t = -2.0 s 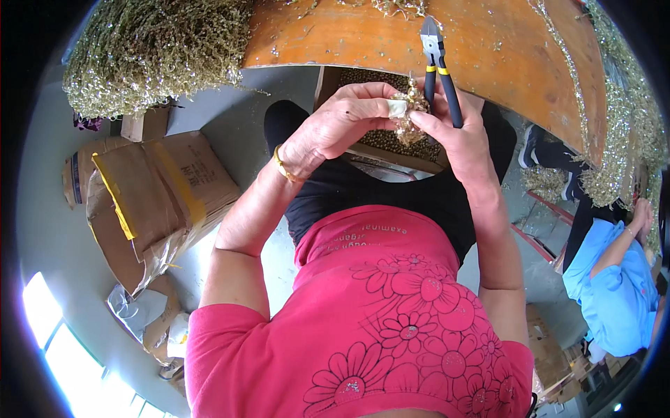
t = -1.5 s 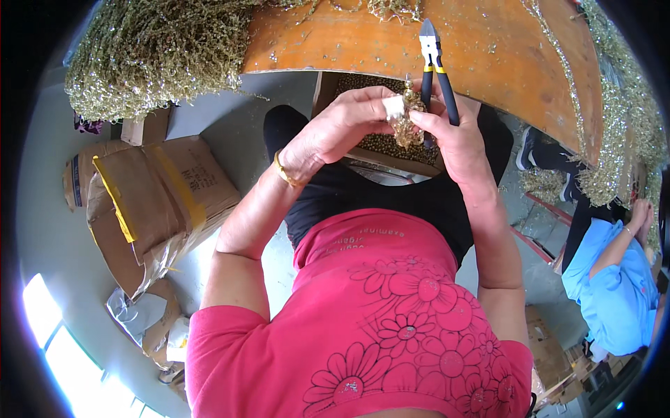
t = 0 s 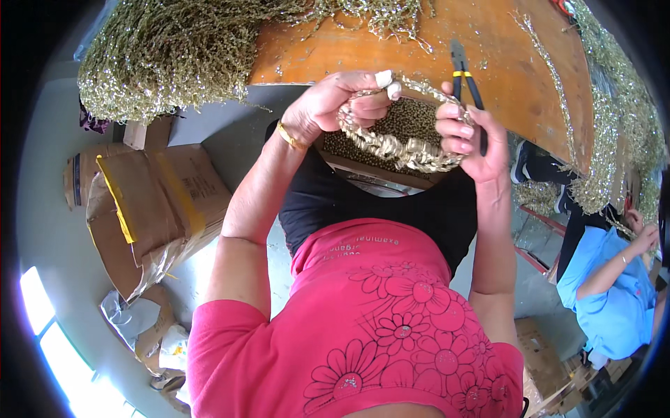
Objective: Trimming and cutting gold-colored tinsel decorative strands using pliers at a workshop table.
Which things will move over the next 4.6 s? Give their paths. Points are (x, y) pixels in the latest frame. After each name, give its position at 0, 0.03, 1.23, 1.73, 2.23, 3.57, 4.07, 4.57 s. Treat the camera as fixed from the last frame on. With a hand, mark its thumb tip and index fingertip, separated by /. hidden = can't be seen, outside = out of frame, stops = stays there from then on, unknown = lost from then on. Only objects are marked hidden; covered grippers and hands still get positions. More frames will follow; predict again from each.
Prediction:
black and yellow cutting pliers: (462, 73) (468, 74) (456, 84) (443, 92) (424, 105) (532, 132) (568, 148) (459, 154)
small bunch of gold tinsel strands: (406, 148) (407, 144) (432, 119) (412, 124) (391, 95) (410, 71) (403, 64) (398, 65)
left hand: (375, 67)/(394, 89) (377, 70)/(392, 95) (390, 94)/(406, 124) (371, 97)/(389, 106) (377, 55)/(393, 61) (366, 40)/(374, 45) (356, 40)/(363, 48) (350, 42)/(359, 45)
right hand: (469, 108)/(442, 88) (476, 110)/(447, 87) (462, 126)/(434, 104) (447, 136)/(421, 117) (413, 151)/(404, 120) (512, 125)/(505, 109) (566, 142)/(563, 127) (450, 176)/(443, 158)

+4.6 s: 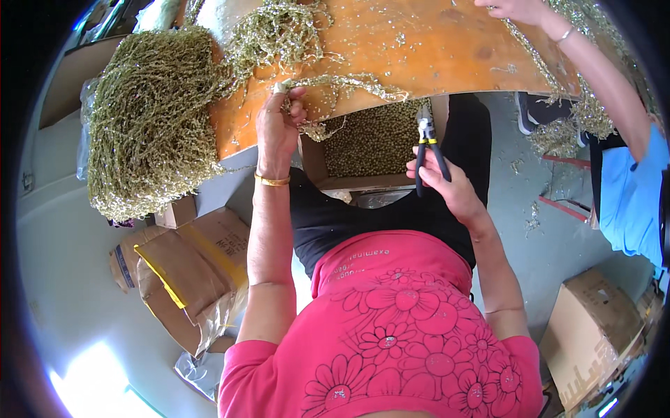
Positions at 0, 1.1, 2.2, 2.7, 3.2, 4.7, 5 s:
black and yellow cutting pliers: (427, 141) (407, 128) (428, 149) (409, 158) (402, 159) (389, 158) (428, 131)
small bunch of gold tinsel strands: (333, 84) (332, 82) (369, 144) (380, 148) (379, 146) (363, 148) (370, 132)
left hand: (280, 88)/(290, 84) (283, 89)/(294, 84) (336, 151)/(325, 143) (372, 138)/(375, 130) (375, 142)/(375, 132) (352, 146)/(355, 136) (347, 138)/(347, 129)
right hand: (423, 169)/(415, 151) (412, 155)/(391, 143) (425, 169)/(411, 160) (408, 183)/(397, 166) (401, 187)/(393, 166) (390, 184)/(391, 167) (425, 149)/(412, 144)

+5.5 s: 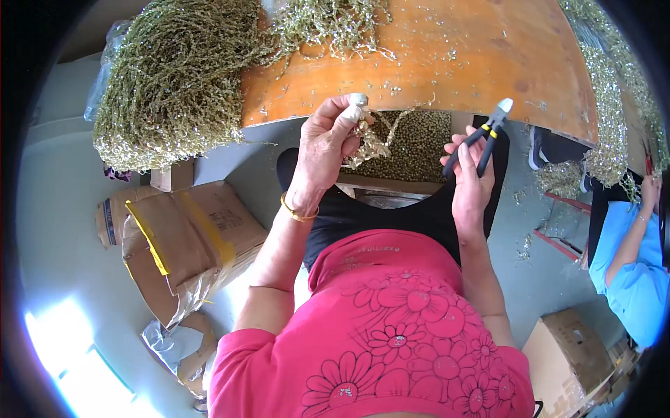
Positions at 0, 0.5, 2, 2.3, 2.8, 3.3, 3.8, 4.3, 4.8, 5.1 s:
black and yellow cutting pliers: (490, 130) (470, 90) (543, 58) (541, 58) (437, 74) (431, 75) (416, 104) (450, 104) (419, 149) (422, 150)
small bunch of gold tinsel strands: (368, 141) (377, 153) (441, 101) (440, 97) (395, 146) (398, 147) (392, 146) (373, 144) (367, 171) (367, 172)
left hand: (356, 108)/(363, 101) (354, 115)/(363, 112) (348, 134)/(358, 126) (345, 135)/(352, 123) (385, 123)/(390, 111) (373, 128)/(385, 123) (372, 130)/(379, 125) (365, 128)/(374, 120) (365, 132)/(379, 130) (368, 137)/(381, 138)
right hand: (463, 147)/(469, 130) (439, 109)/(447, 92) (525, 79)/(515, 56) (524, 78)/(515, 54) (411, 125)/(417, 85) (412, 126)/(407, 97) (397, 147)/(398, 119) (423, 141)/(430, 110) (430, 169)/(433, 133) (433, 168)/(435, 132)

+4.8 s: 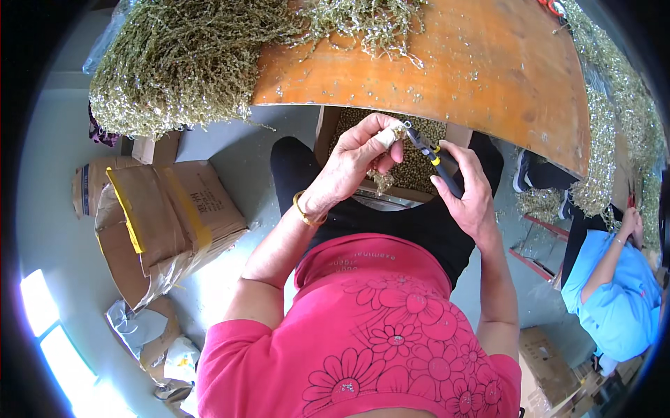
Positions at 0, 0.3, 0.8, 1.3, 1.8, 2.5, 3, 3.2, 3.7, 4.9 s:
black and yellow cutting pliers: (432, 157) (435, 158) (431, 163) (408, 167) (392, 173) (384, 172) (386, 168) (387, 169) (380, 170) (412, 136)
small bunch of gold tinsel strands: (384, 169) (382, 170) (375, 180) (338, 149) (359, 190) (328, 157) (366, 180) hidden hidden (375, 161)
left hand: (390, 130)/(402, 131) (390, 136)/(401, 139) (395, 150)/(402, 157) (380, 158)/(383, 147) (363, 152)/(367, 159) (362, 160)/(364, 154) (369, 148)/(367, 147) (365, 151)/(366, 149) (359, 155)/(359, 147) (374, 159)/(369, 155)
right hand: (439, 177)/(449, 144) (442, 177)/(451, 144) (442, 177)/(443, 154) (415, 182)/(417, 169) (393, 188)/(398, 170) (386, 185)/(388, 179) (384, 183)/(385, 174) (384, 185)/(388, 173) (380, 183)/(384, 175) (388, 156)/(396, 140)

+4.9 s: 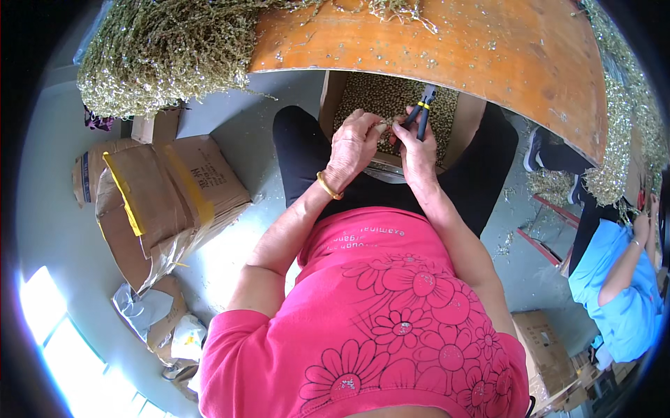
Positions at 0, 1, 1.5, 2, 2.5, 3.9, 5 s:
black and yellow cutting pliers: (423, 106) (420, 118) (418, 147) (410, 150) (422, 150) stops
small bunch of gold tinsel strands: (383, 131) (381, 160) (382, 156) (378, 127) (373, 172) (377, 157) (366, 166)
left hand: (383, 128)/(377, 124) (388, 132)/(390, 130) (384, 129)/(379, 121) (384, 130)/(381, 120) (392, 125)/(403, 137) (392, 115)/(393, 112) (384, 114)/(397, 125)
right hand: (397, 125)/(406, 109) (402, 140)/(403, 124) (415, 167)/(427, 144) (407, 167)/(418, 148) (420, 166)/(427, 145) stops

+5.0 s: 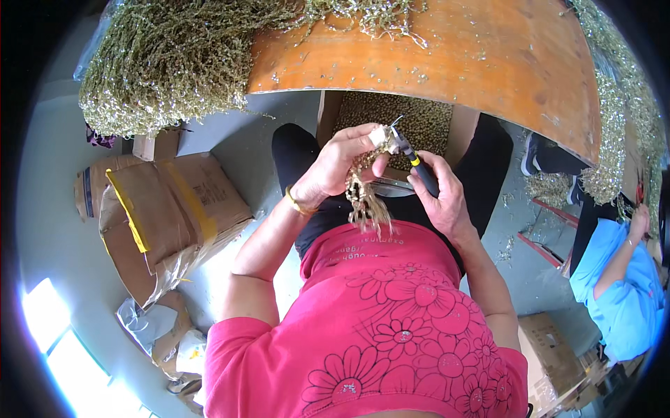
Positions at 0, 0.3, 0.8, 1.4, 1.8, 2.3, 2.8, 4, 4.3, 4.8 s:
black and yellow cutting pliers: (415, 161) (413, 160) (417, 161) (409, 157) (410, 155) (418, 154) (410, 159) (435, 119) (424, 124) (428, 112)
small bunch of gold tinsel strands: (362, 183) (384, 131) (383, 143) (377, 139) (380, 129) (390, 126) (379, 150) (406, 142) (394, 153) (397, 161)
left hand: (378, 131)/(390, 141) (383, 124)/(389, 112) (388, 120)/(391, 114) (379, 123)/(380, 119) (372, 122)/(368, 115) (379, 135)/(383, 101) (381, 138)/(385, 126) (397, 136)/(399, 145) (399, 136)/(403, 144) (396, 145)/(397, 150)
right hand: (415, 177)/(421, 156) (414, 177)/(421, 155) (420, 177)/(428, 156) (410, 177)/(417, 159) (407, 176)/(409, 160) (415, 176)/(411, 161) (412, 180)/(414, 164) (413, 142)/(426, 112) (413, 144)/(420, 118) (417, 144)/(411, 121)

